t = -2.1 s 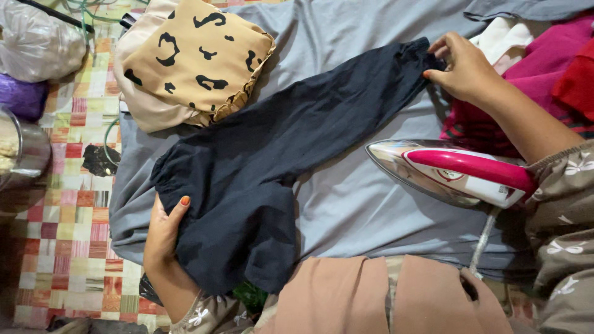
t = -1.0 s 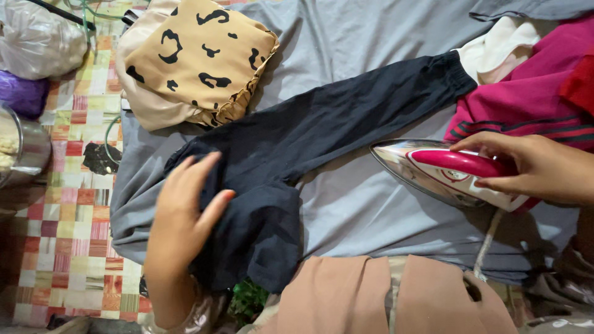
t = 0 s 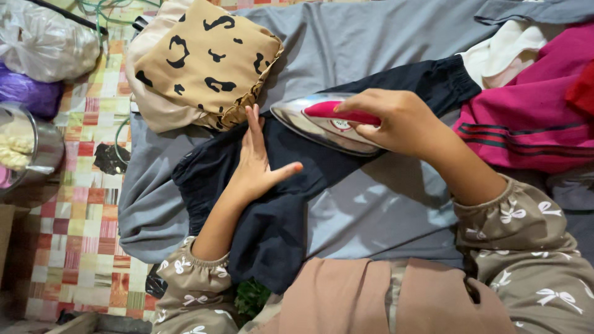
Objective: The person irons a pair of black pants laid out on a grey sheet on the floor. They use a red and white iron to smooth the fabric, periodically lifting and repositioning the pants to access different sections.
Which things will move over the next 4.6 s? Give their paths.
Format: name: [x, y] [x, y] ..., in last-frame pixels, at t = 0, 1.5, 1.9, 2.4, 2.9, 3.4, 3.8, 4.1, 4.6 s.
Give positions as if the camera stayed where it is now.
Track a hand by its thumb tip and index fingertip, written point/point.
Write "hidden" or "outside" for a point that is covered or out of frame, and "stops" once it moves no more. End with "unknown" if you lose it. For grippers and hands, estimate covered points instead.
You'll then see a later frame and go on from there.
red and white iron: [339, 123] [351, 122] [348, 140] [349, 142] [361, 136] [387, 114] [357, 131] [394, 109] [359, 140]
left hand: [301, 171]/[245, 108] [296, 161]/[265, 112] [287, 150]/[267, 111] [289, 151]/[265, 109] [292, 154]/[273, 113] stops
right hand: [352, 126]/[340, 108] [364, 121]/[355, 100] [360, 138]/[347, 118] [365, 146]/[350, 130] [378, 133]/[360, 116] [409, 117]/[390, 90] [374, 137]/[356, 112] [417, 108]/[400, 80] [378, 142]/[362, 121]

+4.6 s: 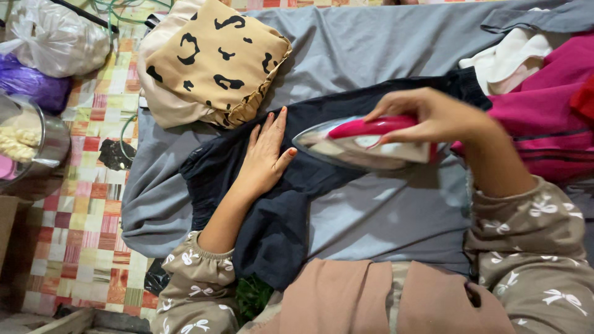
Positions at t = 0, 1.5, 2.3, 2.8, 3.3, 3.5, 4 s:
red and white iron: [367, 142] [404, 112] [384, 123] [386, 135] [370, 136] [399, 113] [355, 151]
right hand: [386, 144]/[371, 123] [422, 111]/[408, 85] [403, 124]/[389, 99] [408, 135]/[392, 112] [386, 140]/[373, 115] [414, 114]/[404, 89] [359, 156]/[344, 132]

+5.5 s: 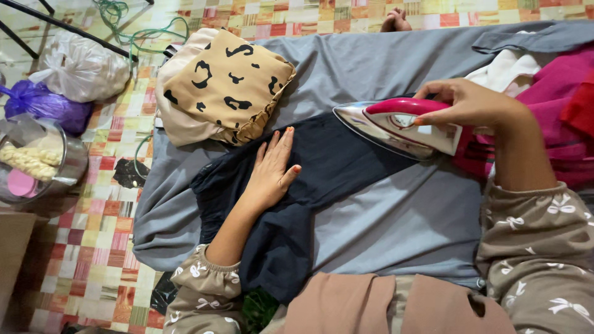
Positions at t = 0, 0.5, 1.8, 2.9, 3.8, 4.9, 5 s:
red and white iron: [404, 125] [353, 168] [392, 132] [401, 130] [398, 128] [392, 134] [375, 149]
right hand: [415, 126]/[410, 113] [360, 171]/[355, 157] [393, 132]/[395, 125] [406, 128]/[405, 122] [405, 125]/[402, 119] [400, 137]/[401, 120] [390, 153]/[387, 133]

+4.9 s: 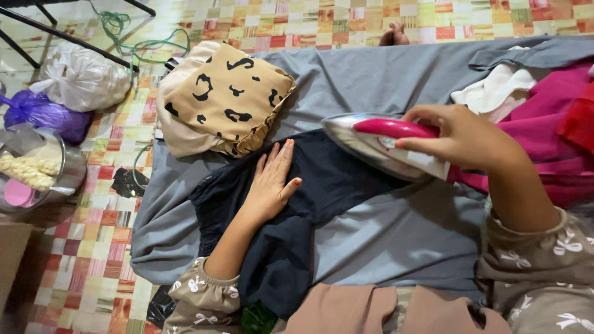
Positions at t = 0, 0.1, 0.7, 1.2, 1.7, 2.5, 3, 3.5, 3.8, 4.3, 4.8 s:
red and white iron: [392, 145] [377, 159] [375, 156] [376, 156] [357, 181] [365, 163] [358, 185] [372, 163] [348, 190] [373, 157] [353, 186]
right hand: [400, 148]/[401, 131] [390, 164]/[387, 144] [379, 155]/[385, 144] [381, 161]/[388, 149] [365, 190]/[364, 169] [366, 164]/[373, 151] [361, 189]/[364, 171] [374, 157]/[384, 150] [360, 187]/[365, 172] [381, 148]/[392, 147] [361, 181]/[367, 168]

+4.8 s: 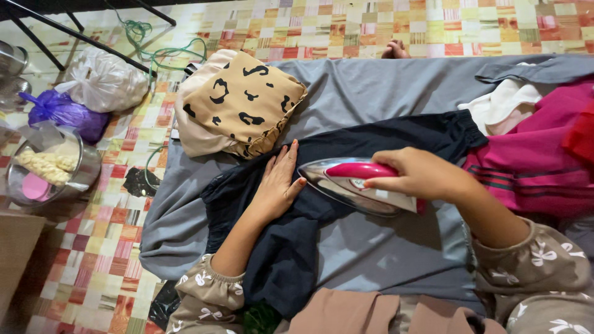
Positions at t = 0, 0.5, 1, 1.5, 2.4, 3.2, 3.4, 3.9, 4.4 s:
black pants: [306, 197] [306, 197] [306, 197] [306, 197] [313, 189] [318, 175] [321, 148] [335, 115] [331, 131]
red and white iron: [362, 184] [391, 151] [374, 166] [374, 166] [453, 183] [469, 211] stops
right hand: [368, 185]/[374, 173] [399, 146]/[405, 146] [389, 170]/[394, 163] [378, 166]/[388, 162] [470, 193]/[467, 177] [423, 215]/[409, 184] [364, 213]/[357, 185] [330, 186]/[322, 163] [442, 111]/[438, 83]

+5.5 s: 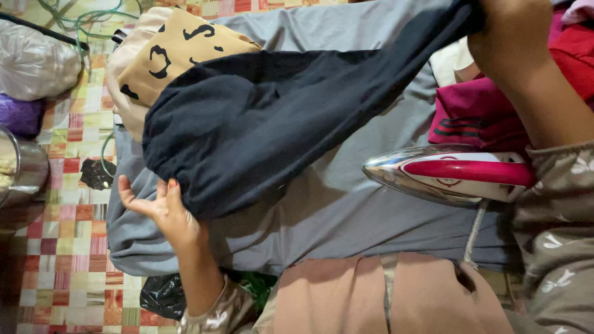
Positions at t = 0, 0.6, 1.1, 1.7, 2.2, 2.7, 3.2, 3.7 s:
black pants: [274, 121] [278, 133] [267, 159] [274, 159] [276, 158] [275, 157] [284, 161] [284, 161]
red and white iron: [447, 175] [447, 175] [447, 175] [447, 175] [447, 175] [447, 175] [447, 175] [491, 189]
left hand: [178, 183]/[126, 178] [211, 213]/[144, 193] [208, 242]/[177, 197] [206, 252]/[164, 201] [187, 246]/[96, 225] [197, 259]/[144, 206] [217, 196]/[216, 175] [259, 178]/[264, 149]
right hand: [469, 34]/[463, 11] [434, 64]/[442, 43] [452, 101]/[440, 65] [455, 77]/[451, 69] [429, 88]/[437, 62] [446, 87]/[445, 55] [455, 180]/[449, 150] [500, 201]/[488, 171]

